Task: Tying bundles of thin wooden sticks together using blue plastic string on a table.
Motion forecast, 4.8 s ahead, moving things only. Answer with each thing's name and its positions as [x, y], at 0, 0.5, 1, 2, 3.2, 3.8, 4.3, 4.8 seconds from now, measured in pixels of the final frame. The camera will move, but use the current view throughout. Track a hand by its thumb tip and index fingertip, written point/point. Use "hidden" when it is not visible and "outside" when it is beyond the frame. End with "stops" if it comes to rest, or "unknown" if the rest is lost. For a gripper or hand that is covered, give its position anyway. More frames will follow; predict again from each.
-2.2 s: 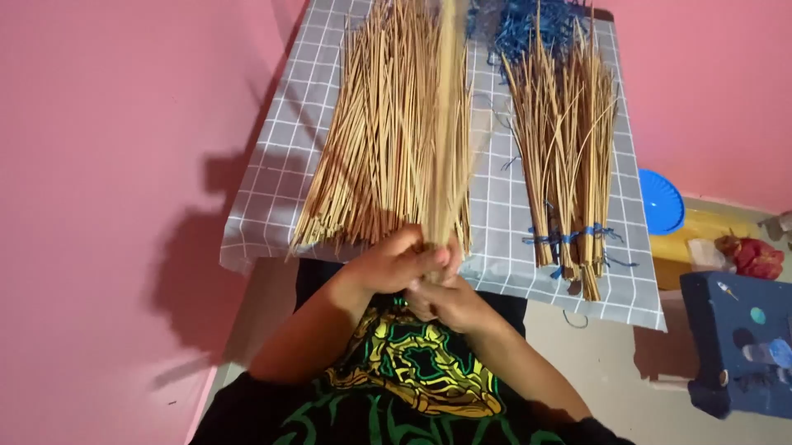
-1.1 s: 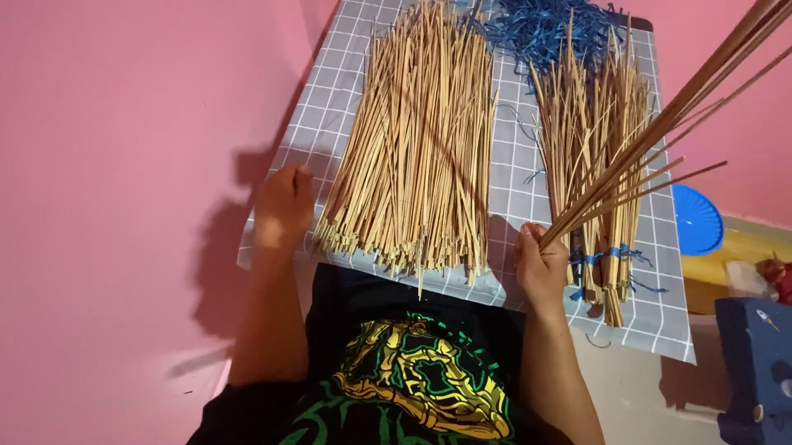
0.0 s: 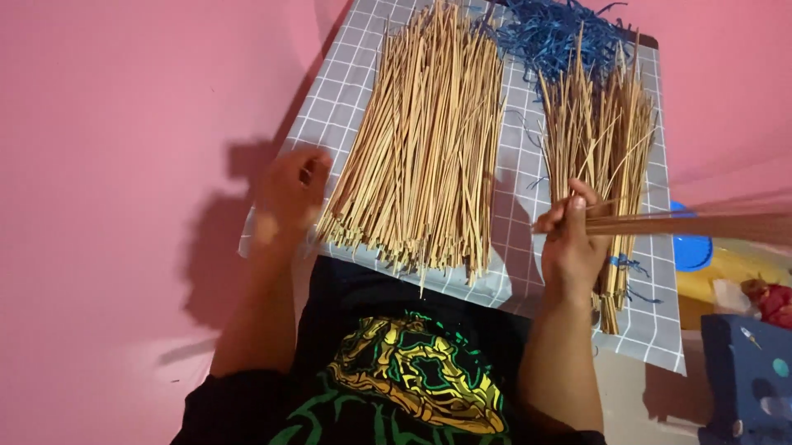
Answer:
bundle of thin wooden sticks: [674, 224] [602, 124] [596, 123] [593, 116] [665, 186] [609, 133] [618, 135] [646, 259]
left hand: [329, 160]/[329, 163] [348, 181]/[345, 187] [348, 176]/[342, 182] [339, 167]/[337, 173] [368, 182]/[378, 176] [342, 172]/[335, 180] [312, 158]/[317, 162] [459, 264]/[474, 254]
right hand: [578, 199]/[575, 182] [521, 211]/[507, 208] [516, 213]/[502, 211] [516, 212]/[505, 213] [567, 220]/[535, 219] [510, 223]/[497, 230] [511, 228]/[501, 227] [520, 231]/[475, 241]

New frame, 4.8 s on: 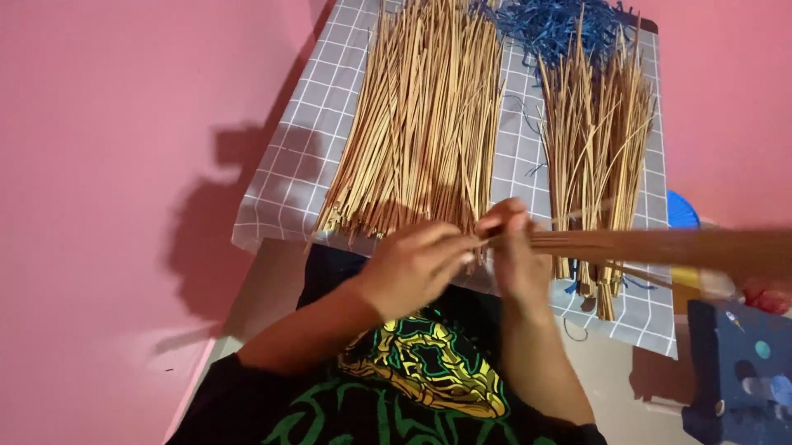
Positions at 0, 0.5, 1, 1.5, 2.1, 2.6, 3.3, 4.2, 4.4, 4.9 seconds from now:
bundle of thin wooden sticks: [650, 247] [673, 181] [615, 132] [607, 131] [601, 134] [598, 132] [718, 246] [533, 133] [421, 102] [383, 96]
single thin wooden stick: hidden hidden hidden [364, 79] [368, 72] [357, 56] [598, 220] hidden hidden hidden
left hand: [462, 253]/[477, 242] [340, 149]/[337, 151] [352, 152]/[348, 156] [348, 149]/[344, 159] [342, 132]/[344, 133] [334, 125]/[334, 123] [440, 238]/[446, 224] [484, 248]/[459, 179] [510, 199]/[493, 211] [451, 143]/[445, 175]
right hand: [524, 220]/[478, 229] [534, 201]/[520, 195] [518, 200]/[502, 204] [516, 199]/[499, 203] [515, 201]/[499, 203] [516, 202]/[500, 202] [654, 198]/[619, 195] [463, 218]/[473, 208] [437, 224]/[447, 196] [463, 225]/[458, 215]

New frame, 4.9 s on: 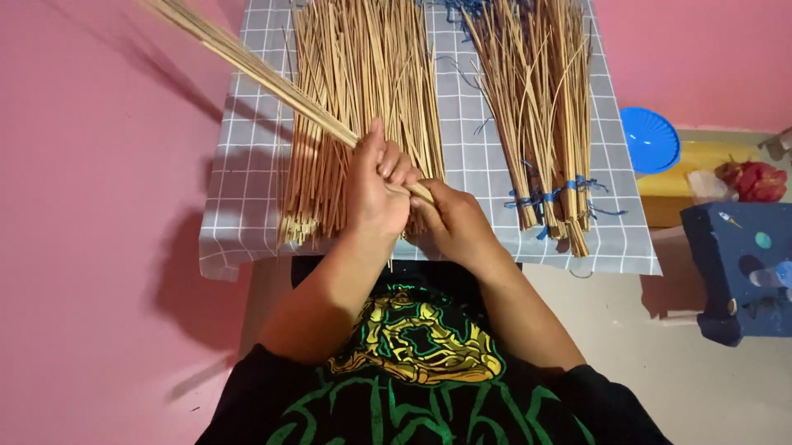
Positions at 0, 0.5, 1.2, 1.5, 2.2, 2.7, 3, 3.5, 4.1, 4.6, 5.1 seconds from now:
bundle of thin wooden sticks: [291, 94] [284, 167] [250, 117] [277, 98] [238, 139] [275, 88] [248, 126] [267, 101] [257, 197] [266, 230] [270, 240]
left hand: [373, 124]/[377, 157] [354, 143]/[375, 186] [369, 151]/[373, 200] [376, 152]/[385, 180] [355, 147]/[359, 198] [387, 163]/[390, 199] [364, 168]/[364, 219] [376, 183]/[397, 181] [408, 202]/[410, 184] [417, 207]/[401, 207] [428, 199]/[413, 228]
right hand: [414, 202]/[407, 193] [466, 175]/[443, 172] [407, 224]/[415, 238] [409, 215]/[414, 235] [398, 220]/[410, 226] [403, 233]/[412, 247] [403, 240]/[406, 254] [413, 233]/[414, 258] [451, 193]/[449, 186] [513, 23]/[508, 44] outside

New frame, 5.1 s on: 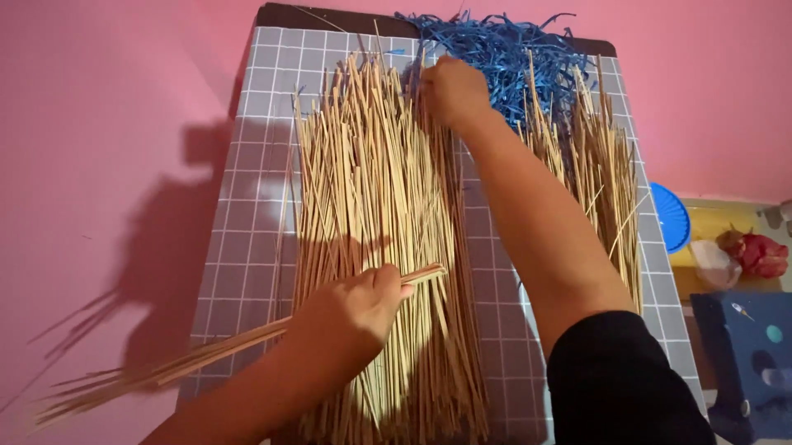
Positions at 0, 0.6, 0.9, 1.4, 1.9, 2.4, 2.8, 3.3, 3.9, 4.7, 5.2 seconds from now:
bundle of thin wooden sticks: [254, 336] [236, 312] [237, 288] [292, 261] [265, 270] [241, 267] [231, 280] [235, 275] [278, 283] [288, 296] [258, 331]
blue plastic string: hidden [435, 106] [406, 124] [403, 193] [389, 208] [404, 262] [408, 245] [406, 302] [396, 319] [451, 345] [406, 274]
left hand: [403, 288]/[390, 314] [377, 260]/[351, 289] [381, 245]/[362, 267] [384, 220]/[390, 166] [409, 239]/[408, 246] [388, 241]/[393, 240] [372, 248]/[387, 228] [398, 266]/[397, 258] [402, 269]/[422, 222] [439, 324]/[441, 305] [377, 280]/[382, 268]
right hand: [427, 79]/[428, 93] [463, 94]/[455, 98] [454, 112]/[445, 120] [444, 202]/[435, 195] [450, 245]/[429, 215] [425, 277]/[403, 279] [439, 273]/[434, 261] [489, 287]/[487, 299] [435, 256]/[416, 266] [495, 273]/[477, 272] [422, 281]/[409, 268]

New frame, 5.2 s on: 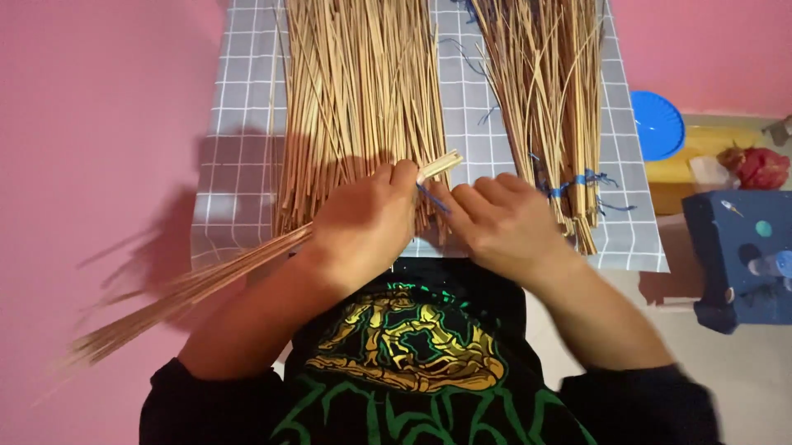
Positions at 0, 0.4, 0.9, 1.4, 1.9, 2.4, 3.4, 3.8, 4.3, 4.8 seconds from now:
bundle of thin wooden sticks: [266, 253] [289, 240] [285, 262] [247, 211] [418, 66] [411, 84] [422, 111] [418, 115] [420, 114] [412, 118]
blue plastic string: [431, 197] [463, 268] [414, 184] [428, 223] [455, 205] [451, 212] [434, 214] [446, 219] [440, 218] [417, 216]
left hand: [397, 203]/[402, 190] [441, 247]/[459, 231] [402, 198]/[409, 187] [409, 226]/[412, 219] [451, 211]/[448, 204] [447, 213]/[427, 207] [428, 200]/[427, 224] [427, 206]/[407, 203] [421, 210]/[423, 197] [423, 213]/[398, 207]
right hand: [450, 205]/[434, 189] [468, 227]/[467, 234] [427, 197]/[423, 191] [436, 224]/[435, 229] [466, 204]/[464, 205] [460, 216]/[461, 217] [432, 219]/[433, 188] [434, 210]/[431, 202] [431, 209]/[433, 197] [424, 217]/[443, 204]

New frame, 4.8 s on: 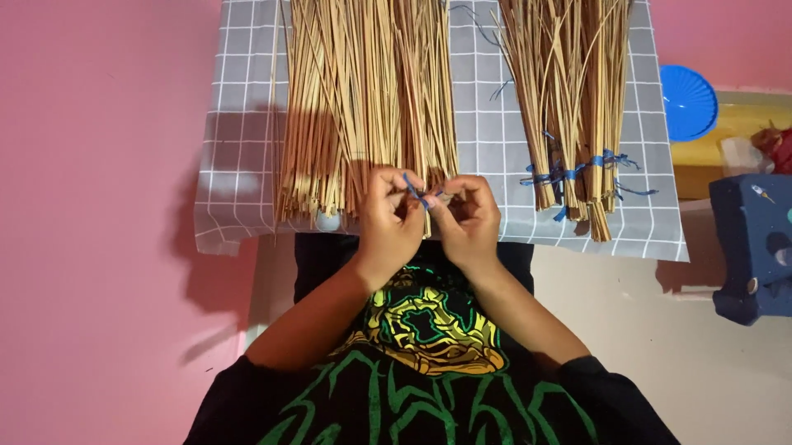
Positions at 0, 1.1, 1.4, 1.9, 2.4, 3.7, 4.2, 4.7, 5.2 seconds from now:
bundle of thin wooden sticks: [418, 93] [417, 102] [417, 105] [412, 108] [414, 113] [428, 117] stops
left hand: [428, 194]/[402, 188] [418, 192]/[423, 193] [423, 196]/[424, 189] [413, 200]/[424, 194] [415, 203]/[399, 181] [424, 204]/[433, 197] [419, 207]/[427, 207] [419, 209]/[434, 206] [425, 208]/[434, 204]
right hand: [429, 198]/[449, 185] [433, 194]/[446, 177] [429, 196]/[434, 189] [422, 206]/[423, 195] [425, 202]/[422, 199] [434, 203]/[432, 202] stops

